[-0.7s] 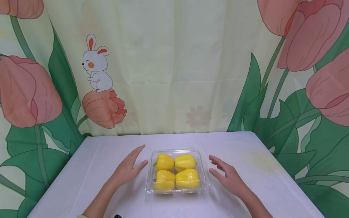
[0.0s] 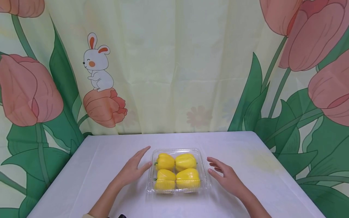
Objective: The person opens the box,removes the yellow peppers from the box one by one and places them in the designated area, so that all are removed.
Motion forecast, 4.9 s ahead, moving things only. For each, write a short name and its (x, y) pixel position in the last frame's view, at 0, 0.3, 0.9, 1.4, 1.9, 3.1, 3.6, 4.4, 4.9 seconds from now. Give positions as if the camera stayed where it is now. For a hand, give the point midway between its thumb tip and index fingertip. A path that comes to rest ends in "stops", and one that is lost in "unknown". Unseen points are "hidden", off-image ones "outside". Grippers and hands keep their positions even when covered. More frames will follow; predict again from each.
right hand: (208, 165) (207, 166) (207, 169) (207, 170) (207, 172) (209, 183) stops

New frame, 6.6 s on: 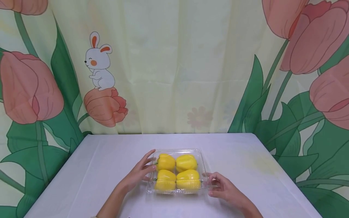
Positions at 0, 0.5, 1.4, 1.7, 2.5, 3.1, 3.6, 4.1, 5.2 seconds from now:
left hand: (157, 158) (155, 158) (153, 162) (153, 166) (151, 171) (150, 176) (151, 179) stops
right hand: (211, 188) (210, 180) (210, 172) (208, 170) (205, 170) stops

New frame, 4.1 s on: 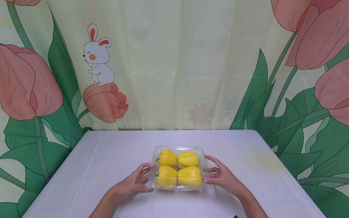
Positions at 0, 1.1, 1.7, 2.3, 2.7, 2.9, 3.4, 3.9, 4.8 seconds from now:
left hand: (153, 177) (154, 178) (154, 175) (163, 172) (163, 173) (162, 173) (160, 172) (157, 168) (157, 166)
right hand: (206, 168) (206, 168) (206, 168) (206, 168) (206, 167) (207, 168) (207, 167) (208, 166) (213, 159)

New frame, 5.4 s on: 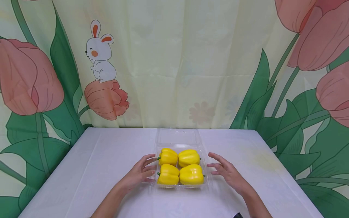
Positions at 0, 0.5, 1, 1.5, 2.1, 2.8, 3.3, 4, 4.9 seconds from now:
left hand: (157, 164) (156, 161) (156, 155) (157, 152) stops
right hand: (212, 158) (211, 160) (210, 158) (208, 157) (205, 156) (202, 155) (201, 154) (197, 155) (194, 154)

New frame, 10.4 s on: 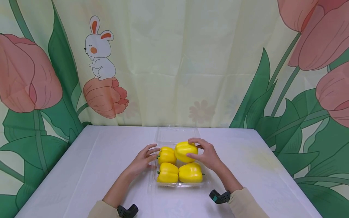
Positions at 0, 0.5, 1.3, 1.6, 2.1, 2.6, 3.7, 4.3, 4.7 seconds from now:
yellow bell pepper: (187, 152) (185, 154) (186, 153) (187, 151) (189, 152) (190, 151) (197, 150) (200, 150) (205, 149)
right hand: (189, 148) (187, 151) (188, 151) (190, 149) (192, 149) (192, 149) (200, 147) (204, 148) (209, 146)

